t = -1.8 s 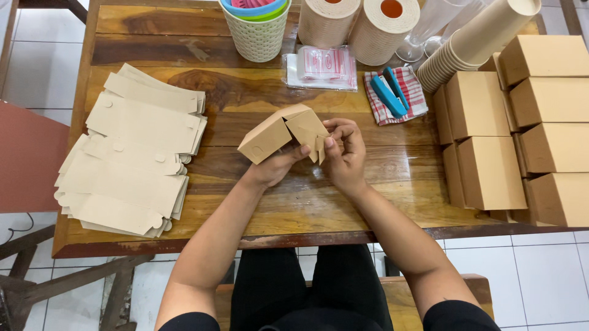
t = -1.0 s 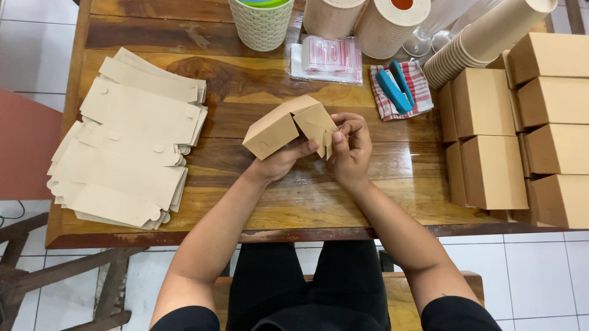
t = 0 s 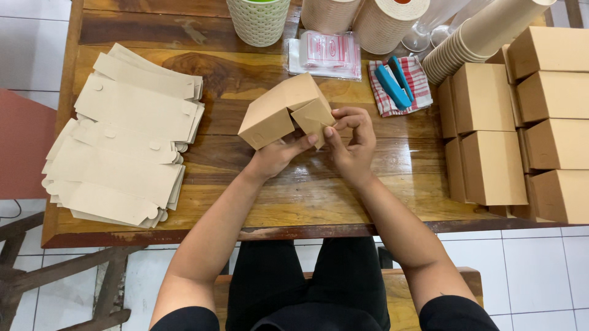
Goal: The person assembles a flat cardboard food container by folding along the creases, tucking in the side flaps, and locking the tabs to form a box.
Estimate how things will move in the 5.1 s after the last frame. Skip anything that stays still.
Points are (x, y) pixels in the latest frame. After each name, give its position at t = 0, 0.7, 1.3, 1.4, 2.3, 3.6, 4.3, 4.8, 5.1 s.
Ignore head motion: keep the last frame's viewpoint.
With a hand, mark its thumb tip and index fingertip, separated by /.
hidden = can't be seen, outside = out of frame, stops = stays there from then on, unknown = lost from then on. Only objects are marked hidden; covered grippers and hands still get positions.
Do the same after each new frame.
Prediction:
brown cardboard food box: (286, 110) (274, 113) (283, 125) (280, 124) (280, 136) (272, 118) (279, 100) stops
left hand: (315, 132)/(320, 124) (304, 136)/(305, 118) (289, 127)/(292, 110) (279, 124)/(286, 109) (315, 145)/(313, 136) (313, 143)/(307, 142) (306, 128)/(309, 128) (309, 126)/(308, 117) (320, 133)/(313, 118)
right hand: (326, 127)/(337, 129) (310, 139)/(330, 122) (310, 145)/(319, 120) (309, 147)/(316, 123) (301, 154)/(319, 123) (312, 131)/(317, 137) (310, 133)/(320, 131) (316, 128)/(321, 128) (321, 122)/(328, 122)

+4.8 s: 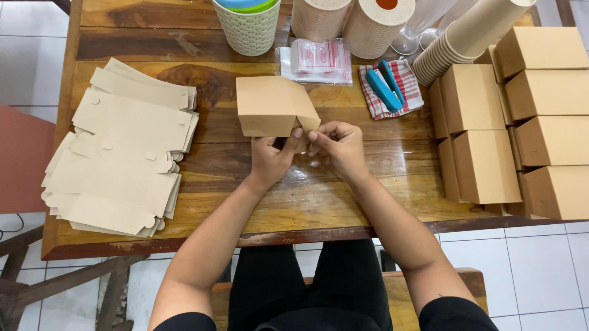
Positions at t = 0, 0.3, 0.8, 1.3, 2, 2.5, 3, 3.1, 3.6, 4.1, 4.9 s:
left hand: (301, 134)/(300, 124) (311, 140)/(305, 125) (302, 135)/(296, 118) (302, 133)/(301, 117) (300, 133)/(296, 112) (305, 134)/(303, 116) (306, 134)/(303, 122) (306, 132)/(302, 123) (309, 133)/(305, 123) (315, 137)/(305, 120) (314, 138)/(308, 125)
right hand: (308, 135)/(313, 135) (313, 128)/(320, 128) (306, 135)/(315, 130) (317, 128)/(325, 127) (320, 122)/(321, 125) (319, 123)/(322, 126) (313, 127)/(318, 109) (312, 129)/(317, 112) (306, 132)/(312, 120) (309, 131)/(313, 124) (309, 134)/(313, 128)

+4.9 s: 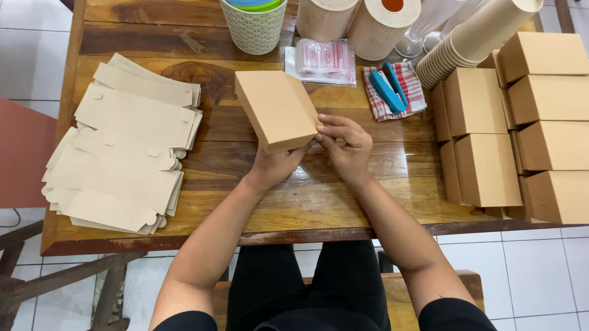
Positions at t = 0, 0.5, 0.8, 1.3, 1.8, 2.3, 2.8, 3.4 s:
brown cardboard food box: (277, 110) (309, 125) (315, 128) (292, 134) (291, 159) (284, 170) (280, 168) (316, 136)
left hand: (320, 137)/(313, 124) (312, 149)/(313, 149) (304, 151)/(319, 144) (300, 146)/(320, 124) (305, 151)/(317, 131) (277, 162)/(285, 149) (292, 149)/(300, 138) (274, 125)/(286, 114)
right hand: (314, 133)/(318, 127) (349, 124)/(342, 103) (335, 145)/(339, 93) (296, 193)/(325, 104) (332, 134)/(336, 108) (325, 139)/(318, 130) (322, 141)/(316, 127) (360, 103)/(346, 107)

